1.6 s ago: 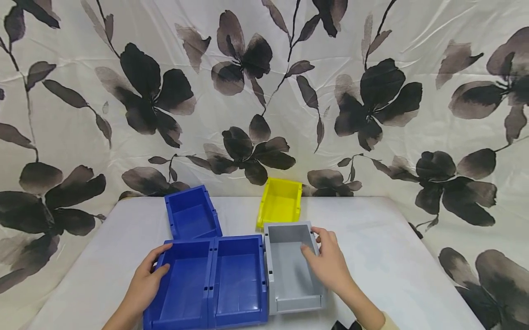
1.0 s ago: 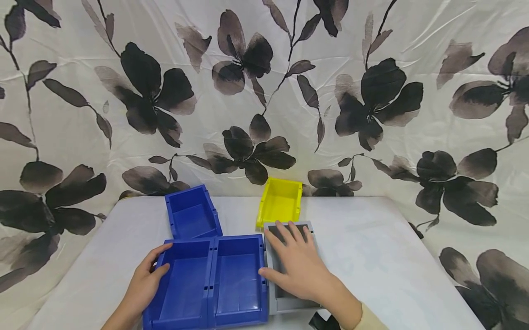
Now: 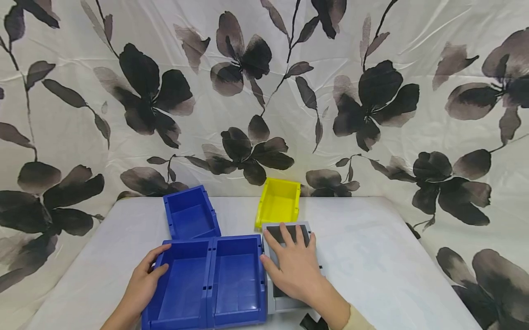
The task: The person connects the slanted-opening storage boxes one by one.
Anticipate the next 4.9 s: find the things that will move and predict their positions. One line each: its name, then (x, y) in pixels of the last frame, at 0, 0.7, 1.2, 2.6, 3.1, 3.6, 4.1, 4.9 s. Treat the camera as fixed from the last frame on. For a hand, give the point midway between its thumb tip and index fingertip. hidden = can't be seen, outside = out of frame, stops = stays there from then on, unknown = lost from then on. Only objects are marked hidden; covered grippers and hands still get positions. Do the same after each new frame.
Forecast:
right hand: (254, 241) (254, 245) (254, 248) (263, 243) (286, 210) (296, 195) stops

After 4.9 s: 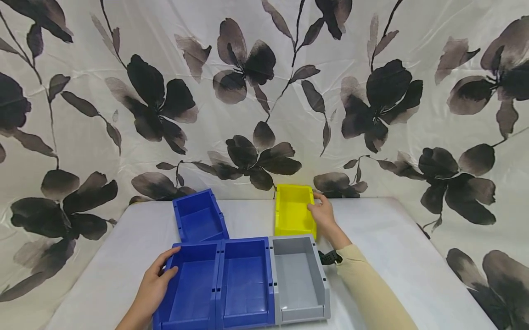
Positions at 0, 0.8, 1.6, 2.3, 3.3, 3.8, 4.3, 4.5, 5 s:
yellow storage bin: (295, 212) (327, 210) (350, 218) (353, 237) (353, 263) (354, 265) (354, 268) stops
right hand: (303, 199) (334, 195) (357, 199) (359, 212) (357, 233) (357, 236) stops

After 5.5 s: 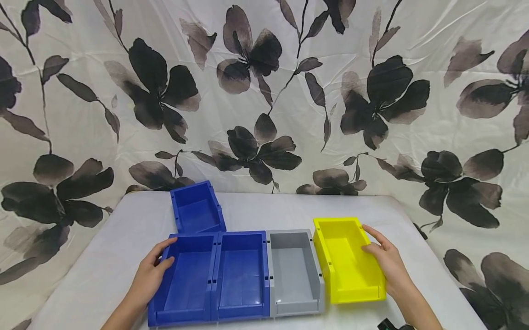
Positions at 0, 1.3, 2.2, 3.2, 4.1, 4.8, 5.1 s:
yellow storage bin: (350, 260) (347, 262) (347, 263) (343, 270) stops
right hand: (353, 234) (320, 232) (311, 235) (306, 244) (287, 219) (241, 205) (224, 200)

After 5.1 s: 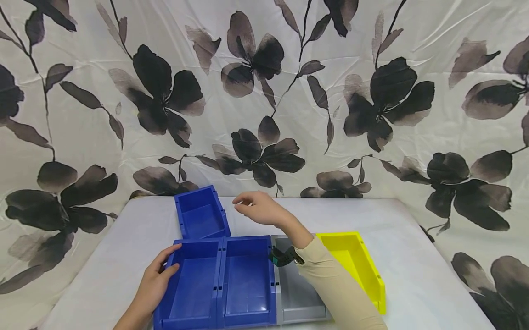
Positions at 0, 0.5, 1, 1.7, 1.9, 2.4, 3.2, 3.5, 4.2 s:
blue storage bin: (202, 214) (202, 214) (202, 214) (200, 215) (202, 214) (220, 208) (270, 196) (299, 198) (350, 207)
right hand: (228, 204) (213, 188) (211, 187) (207, 196) (209, 197) (226, 185) (272, 174) (300, 176) (349, 183)

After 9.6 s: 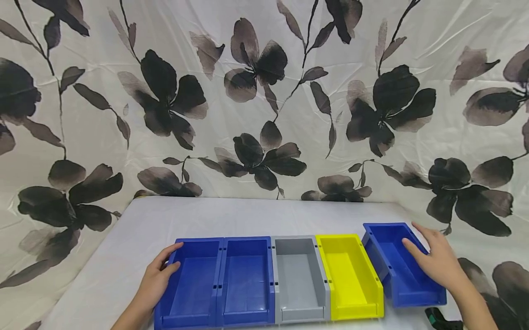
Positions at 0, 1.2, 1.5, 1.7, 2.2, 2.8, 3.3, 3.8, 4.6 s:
right hand: (396, 231) (366, 232) (364, 233) unknown

